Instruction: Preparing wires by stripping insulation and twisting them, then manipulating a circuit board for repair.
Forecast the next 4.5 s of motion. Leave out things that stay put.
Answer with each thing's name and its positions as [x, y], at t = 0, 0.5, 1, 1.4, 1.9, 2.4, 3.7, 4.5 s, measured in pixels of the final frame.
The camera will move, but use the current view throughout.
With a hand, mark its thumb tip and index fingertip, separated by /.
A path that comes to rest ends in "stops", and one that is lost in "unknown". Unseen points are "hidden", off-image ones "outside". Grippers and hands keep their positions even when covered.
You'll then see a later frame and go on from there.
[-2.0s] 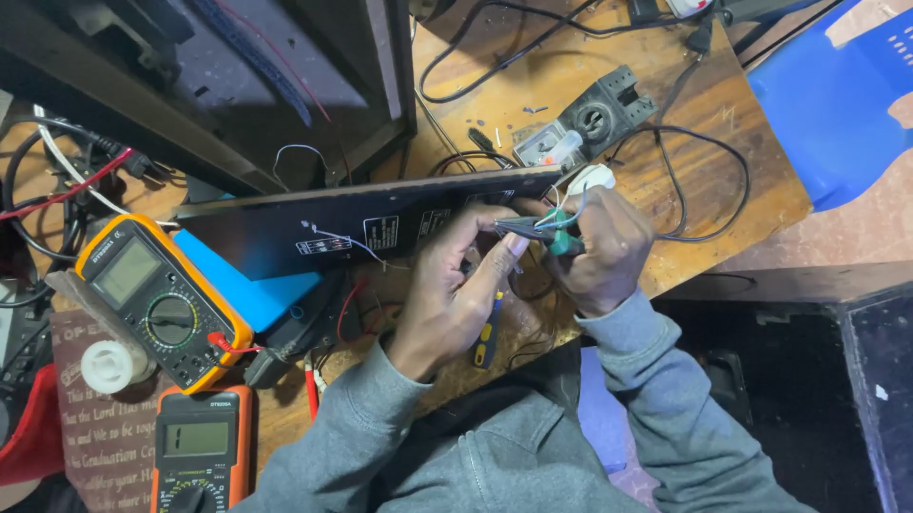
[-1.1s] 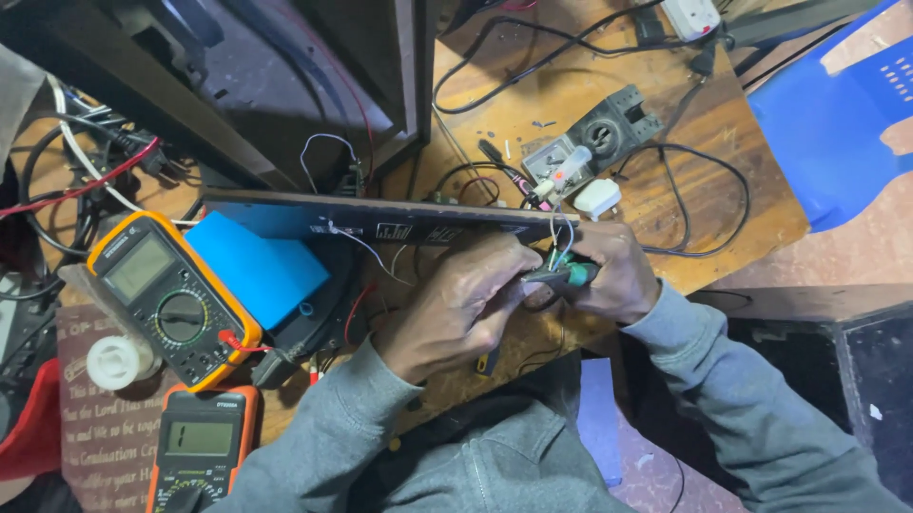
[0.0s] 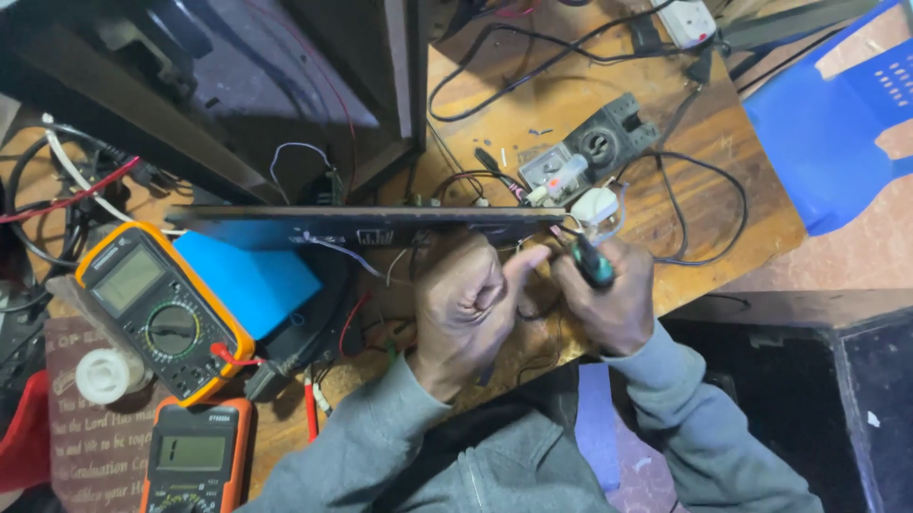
green-handled pliers: [586, 256] [553, 296] [533, 298] [533, 298] hidden hidden [560, 315] [560, 271]
thin panel wires: hidden [510, 234] [504, 234] [516, 238] [506, 253] [512, 245] [488, 232] [498, 247]
left hand: [542, 257]/[488, 309] [506, 248]/[503, 229] [487, 241]/[494, 220] [503, 260]/[511, 255] [505, 249]/[515, 255] [496, 265]/[509, 273] [482, 241]/[475, 231] [493, 254]/[497, 239]
right hand: [562, 255]/[580, 278] [548, 308]/[562, 269] [512, 245]/[515, 226] [531, 223]/[528, 218] [512, 241]/[512, 238] [541, 212]/[540, 218] [565, 346]/[543, 373] [546, 276]/[562, 283]

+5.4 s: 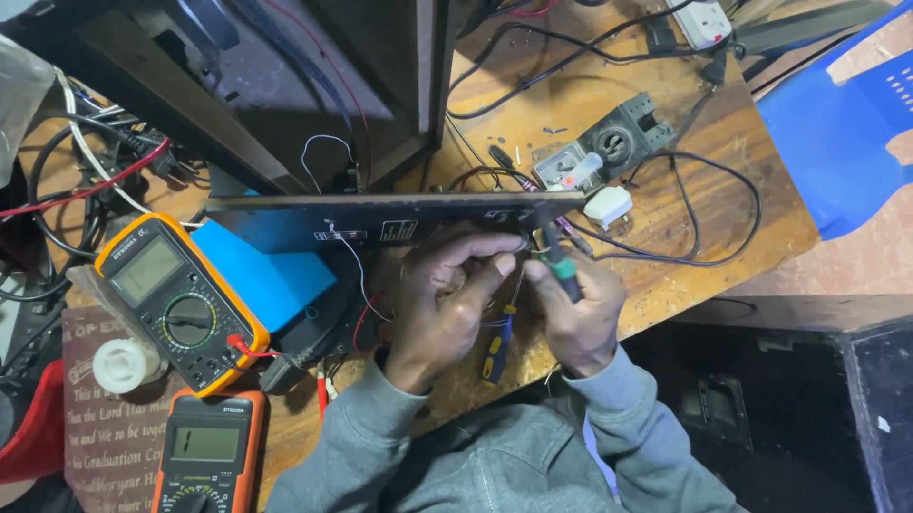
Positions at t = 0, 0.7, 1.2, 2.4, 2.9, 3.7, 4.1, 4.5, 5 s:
green-handled pliers: [556, 261] [558, 304] [542, 315] stops
soldering iron: [579, 174] [579, 174] [579, 174] [579, 174] [579, 174] [579, 174] [579, 174] [589, 188] [581, 216]
thin panel wires: [521, 249] [543, 255] [545, 249] [568, 254] [556, 251] [559, 265] [543, 245] [509, 250] [513, 208]
left hand: [505, 255]/[523, 240] [531, 251]/[555, 239] [535, 257]/[542, 247] [552, 261]/[556, 259] [541, 262]/[549, 256] [543, 268]/[558, 271] [530, 250]/[529, 244] [497, 253]/[489, 244] [511, 223]/[506, 213]
right hand: [528, 265]/[544, 298] [552, 301]/[566, 294] [546, 248]/[552, 239] [593, 248]/[597, 230] [559, 253]/[564, 251] [755, 171]/[764, 172] [609, 206]/[602, 187] [584, 191]/[595, 193] [572, 233]/[582, 233]

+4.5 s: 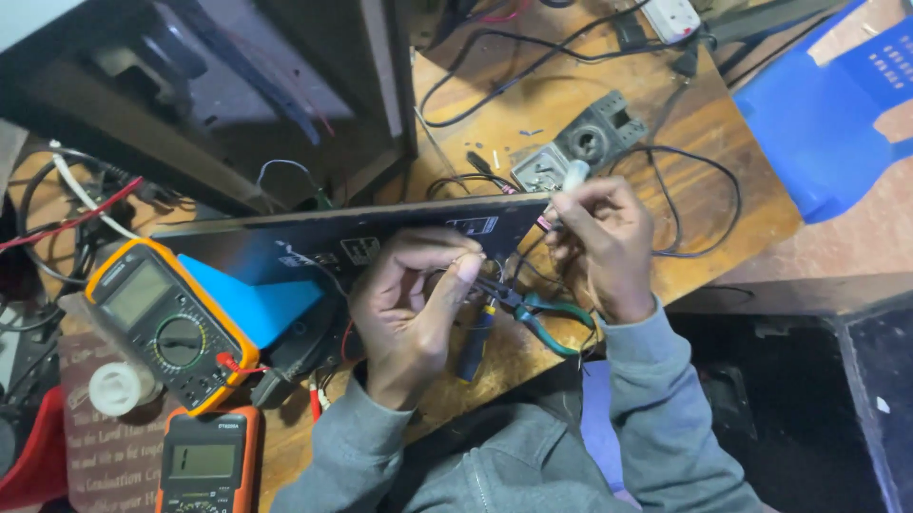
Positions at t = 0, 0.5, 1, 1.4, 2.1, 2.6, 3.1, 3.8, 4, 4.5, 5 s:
soldering iron: [568, 188] [561, 216] [541, 256] [715, 240] [490, 338] [569, 276] [577, 332] [568, 342] [570, 352] [523, 220] [540, 218]
white solder spool: [118, 388] [118, 388] [118, 388] [118, 388] [118, 388] [82, 393] [416, 324] [427, 387] [417, 382] [393, 369] [426, 344]
thin panel wires: [484, 255] [486, 214] [497, 220] hidden hidden hidden hidden hidden hidden hidden hidden
left hand: [473, 259]/[465, 250] [486, 229]/[481, 219] [488, 258]/[474, 220] [392, 266]/[386, 244] outside [118, 383]/[69, 374] [423, 321]/[450, 298] [473, 379]/[478, 365] [492, 390]/[498, 368] [444, 340]/[434, 360] [456, 293]/[443, 304]
right hand: [563, 192]/[574, 193] [553, 234]/[563, 233] [524, 264]/[531, 265] [659, 280]/[729, 224] [487, 352]/[497, 336] [561, 298]/[568, 285] [515, 355]/[498, 317] [500, 363]/[500, 355] [501, 375]/[502, 365] [465, 222]/[471, 190] [487, 222]/[493, 212]

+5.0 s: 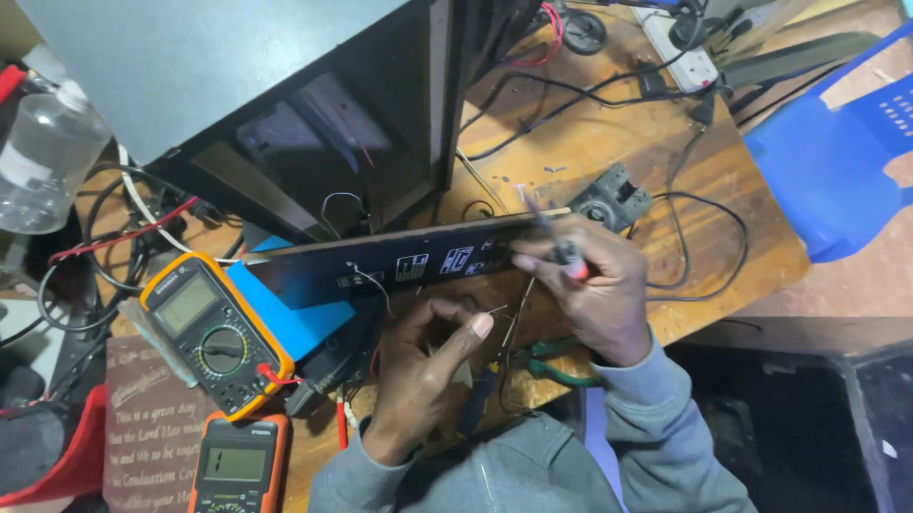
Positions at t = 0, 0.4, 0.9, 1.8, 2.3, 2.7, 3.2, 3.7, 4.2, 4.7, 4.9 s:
soldering iron: [568, 258] [566, 267] [571, 256] [574, 244] [595, 274] [590, 268] [729, 242] [659, 276] [604, 308] [600, 213] [603, 213]
white solder spool: [454, 365] [471, 326] [491, 324] [481, 309] [476, 300] [492, 307] [453, 344] [414, 381] [376, 417] stops
left hand: [486, 321]/[473, 329] [495, 273]/[487, 275] [522, 273]/[513, 277] [522, 267]/[513, 278] [519, 266]/[514, 277] [519, 269]/[513, 275] [425, 317]/[418, 326] [391, 319]/[366, 338] [362, 328]/[348, 353] [378, 358]/[372, 367] [447, 406]/[460, 384]
right hand: [518, 258]/[524, 249] [516, 250]/[524, 246] [522, 250]/[531, 243] [542, 248]/[544, 249] [546, 263]/[552, 245] [539, 255]/[546, 249] [708, 240]/[689, 231] [654, 287]/[690, 257] [609, 333]/[602, 279] [597, 218]/[598, 183] [618, 216]/[623, 190]

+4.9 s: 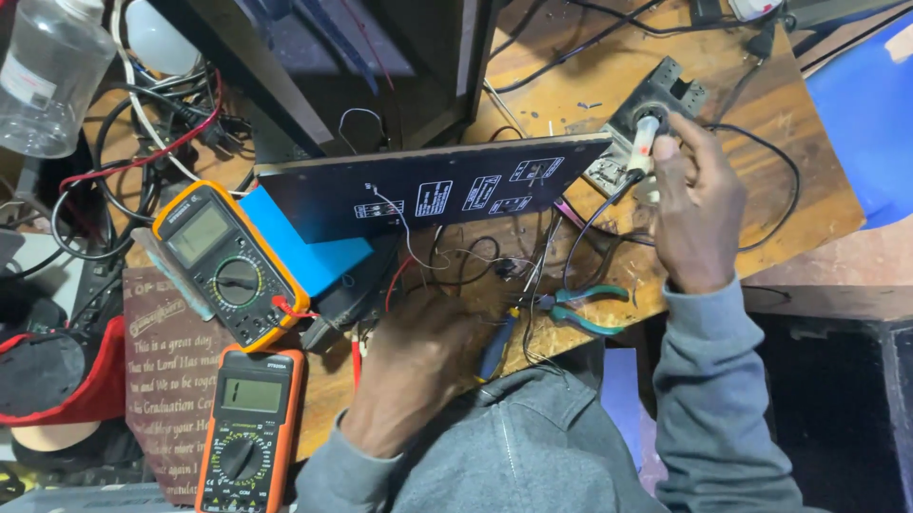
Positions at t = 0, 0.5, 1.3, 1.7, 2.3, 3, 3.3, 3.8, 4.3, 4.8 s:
small black connector with white lead: hidden [481, 304] [336, 304] [405, 292] [459, 284] [458, 280] [511, 299] stops
left hand: [467, 348]/[481, 324] [474, 322]/[471, 311] [354, 318]/[339, 311] [416, 314]/[405, 300] [453, 304]/[453, 293] [461, 301]/[458, 291] [513, 317]/[500, 282] [503, 317]/[495, 288] [505, 314]/[505, 283] [504, 320]/[503, 291]
right hand: [663, 143]/[668, 118] [712, 242]/[706, 232] [517, 280]/[505, 265] [528, 274]/[513, 263] [545, 283]/[518, 274] [576, 275]/[581, 266] [526, 303]/[526, 272] [511, 308]/[530, 275] [513, 303]/[523, 269] [507, 290]/[515, 287]

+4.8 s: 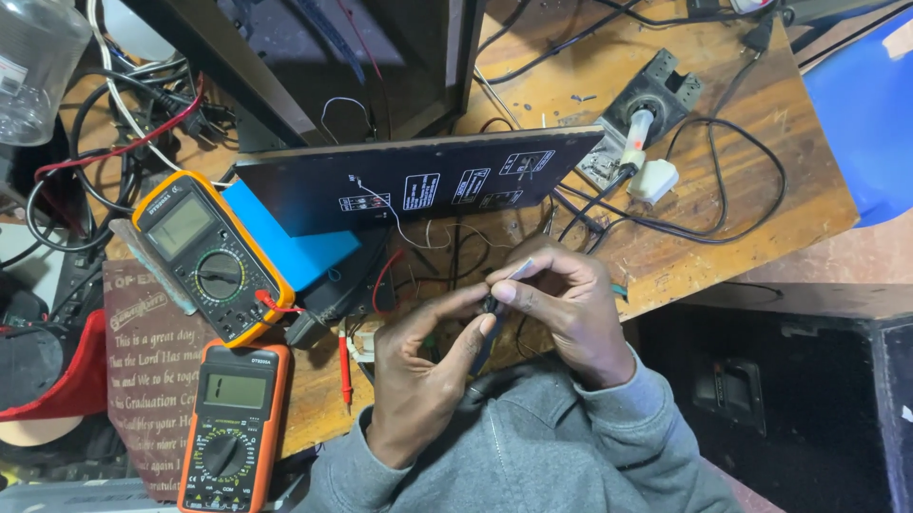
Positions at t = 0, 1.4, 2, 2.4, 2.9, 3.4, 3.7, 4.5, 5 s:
small black connector with white lead: [494, 302] [476, 281] [485, 285] [395, 262] [412, 266] [452, 270] [451, 270] [459, 270] [463, 275]
small round black component: hidden hidden hidden hidden hidden [500, 273] [507, 278] [527, 288] [533, 278]
left hand: [490, 319]/[490, 288] [474, 296]/[466, 273] [485, 302]/[470, 263] [403, 281]/[388, 254] [421, 289]/[405, 259] [453, 288]/[442, 263] [456, 289]/[444, 263] [461, 290]/[446, 265] [464, 293]/[452, 267]
right hand: [495, 288]/[503, 284] [499, 295]/[493, 280] [505, 295]/[511, 283] [512, 261]/[515, 253] [469, 236]/[463, 232] [509, 274]/[494, 258] [516, 280]/[512, 267] [535, 288]/[539, 281] [537, 289]/[529, 262]

